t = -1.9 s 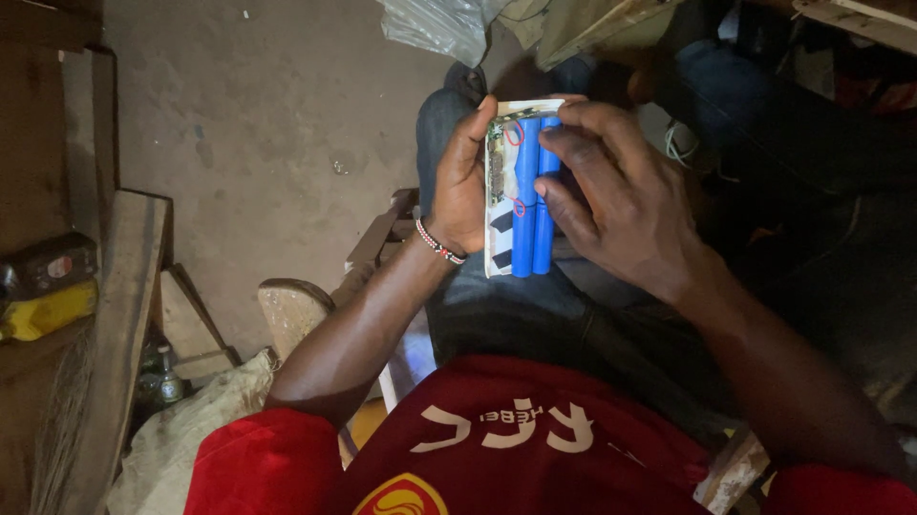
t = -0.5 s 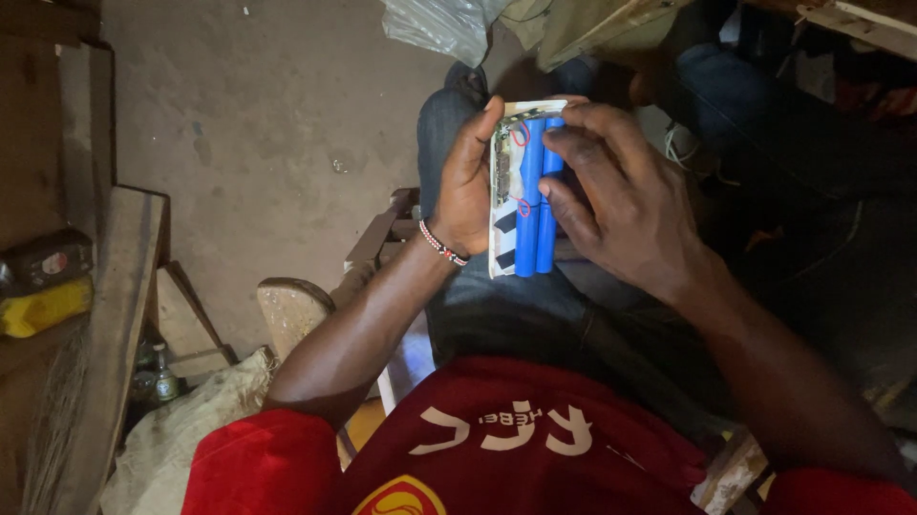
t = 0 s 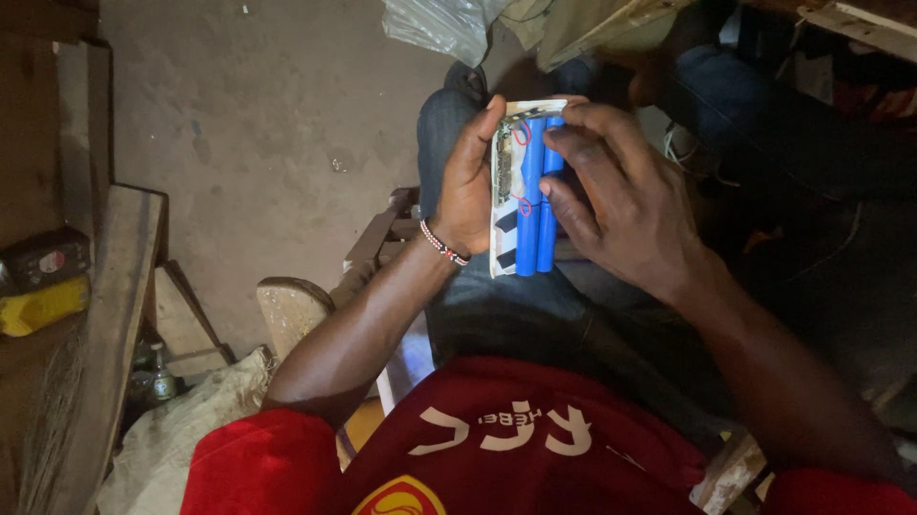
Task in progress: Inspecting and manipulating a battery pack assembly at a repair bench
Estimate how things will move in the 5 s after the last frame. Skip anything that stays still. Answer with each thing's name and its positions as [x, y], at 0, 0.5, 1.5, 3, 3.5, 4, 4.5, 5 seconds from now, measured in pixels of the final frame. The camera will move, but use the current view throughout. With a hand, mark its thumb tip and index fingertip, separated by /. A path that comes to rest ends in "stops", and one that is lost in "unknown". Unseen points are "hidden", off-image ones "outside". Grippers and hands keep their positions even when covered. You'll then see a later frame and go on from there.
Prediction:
left hand: [500, 101]/[575, 105] [500, 101]/[573, 106] [500, 100]/[572, 109] [480, 112]/[584, 133] [478, 106]/[586, 127] [469, 104]/[584, 126] [471, 103]/[584, 122] [469, 102]/[583, 117]
right hand: [548, 176]/[554, 135] [548, 176]/[553, 132] [547, 176]/[552, 134] [571, 171]/[576, 141] [566, 173]/[571, 141] stops

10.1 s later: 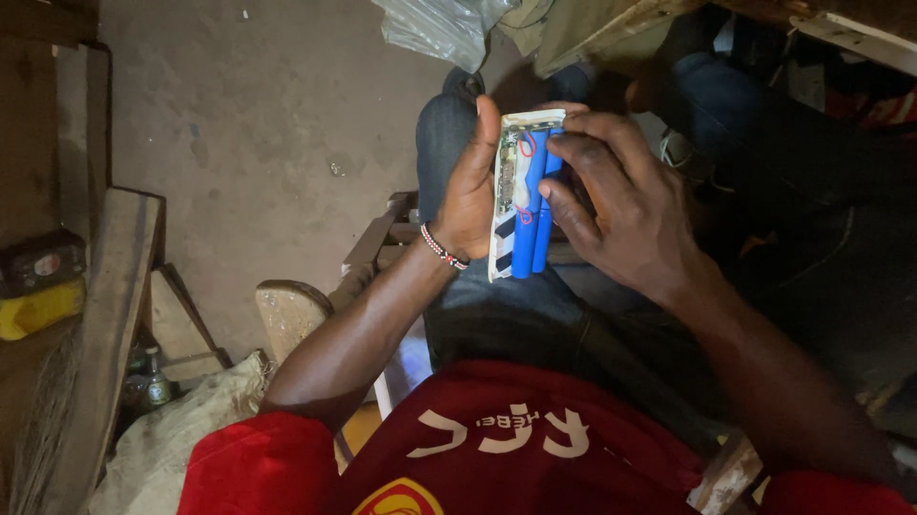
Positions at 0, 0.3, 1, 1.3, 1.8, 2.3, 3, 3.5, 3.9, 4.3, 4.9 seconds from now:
right hand: [548, 180]/[556, 142] [546, 179]/[554, 140] [545, 178]/[553, 140] [547, 178]/[553, 143] [564, 174]/[563, 141] [557, 175]/[563, 139] [556, 177]/[560, 140] [557, 175]/[559, 143] [517, 241]/[521, 190] [508, 223]/[499, 192] [506, 213]/[520, 178]

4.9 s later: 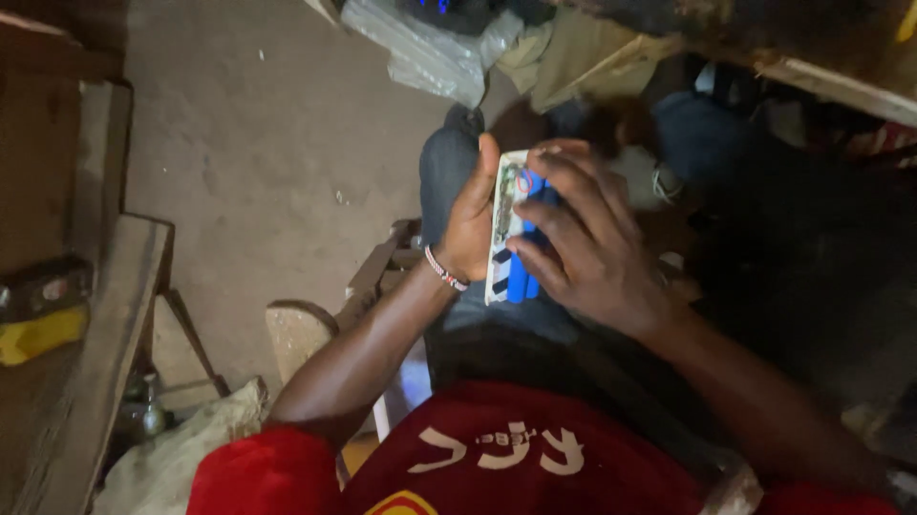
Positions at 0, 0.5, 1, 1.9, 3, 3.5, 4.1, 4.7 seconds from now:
left hand: [486, 138]/[571, 149] [464, 135]/[566, 146] [461, 135]/[552, 139] [462, 140]/[545, 144] [471, 146]/[554, 149] [472, 141]/[553, 146] [475, 143]/[557, 148] [457, 136]/[554, 164]
right hand: [508, 237]/[520, 205] [644, 170]/[666, 120] unknown

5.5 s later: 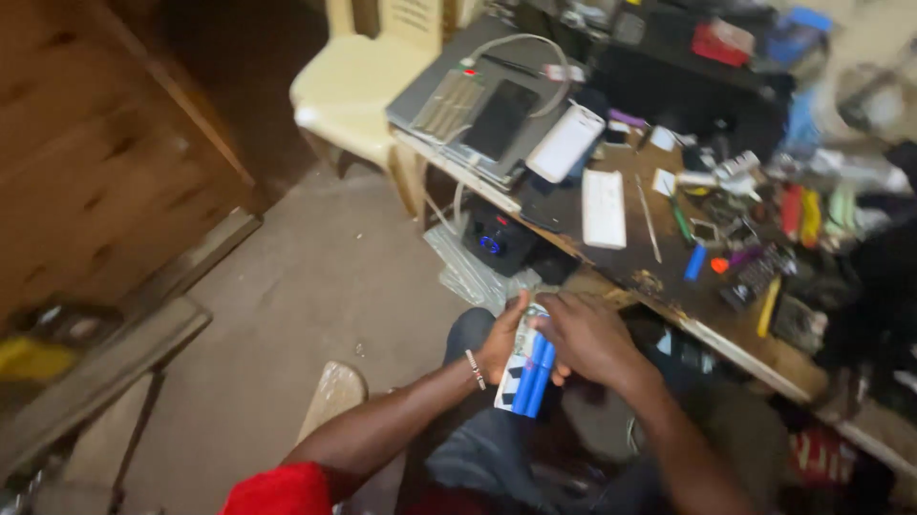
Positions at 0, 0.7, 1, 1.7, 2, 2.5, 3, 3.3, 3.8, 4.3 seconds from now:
open power bank with blue battery cells: [526, 363] [479, 427] [476, 439] [543, 348] [552, 400] outside outside outside outside outside
left hand: [533, 302]/[561, 330] [444, 342]/[509, 379] [435, 348]/[508, 382] [522, 288]/[565, 308] [532, 327]/[571, 359] [468, 464]/[504, 490] outside outside outside outside
right hand: [534, 325]/[535, 298] [457, 358]/[476, 374] [451, 363]/[471, 382] [548, 296]/[534, 299] [563, 336]/[550, 340] [481, 442]/[475, 437] [522, 508]/[516, 495] outside outside outside

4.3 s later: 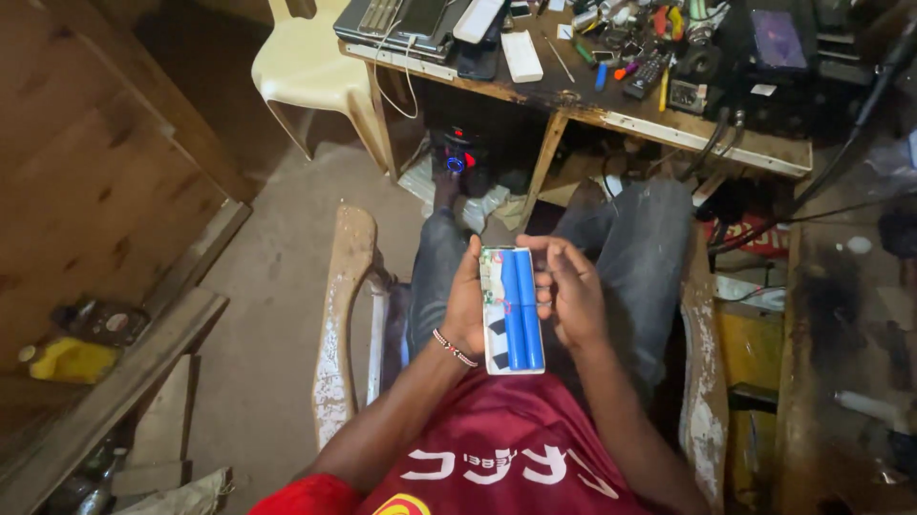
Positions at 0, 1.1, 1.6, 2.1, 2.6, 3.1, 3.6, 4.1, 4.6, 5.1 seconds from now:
open power bank with blue battery cells: [512, 310] [494, 343] stops
left hand: [481, 241]/[531, 264] [470, 278]/[513, 306] [469, 281]/[507, 311] [465, 280]/[510, 309] [464, 282]/[510, 309] [466, 283]/[509, 308] [466, 289]/[510, 300] stops
right hand: [547, 245]/[523, 243] [503, 271]/[494, 267] [503, 273]/[493, 271] stops

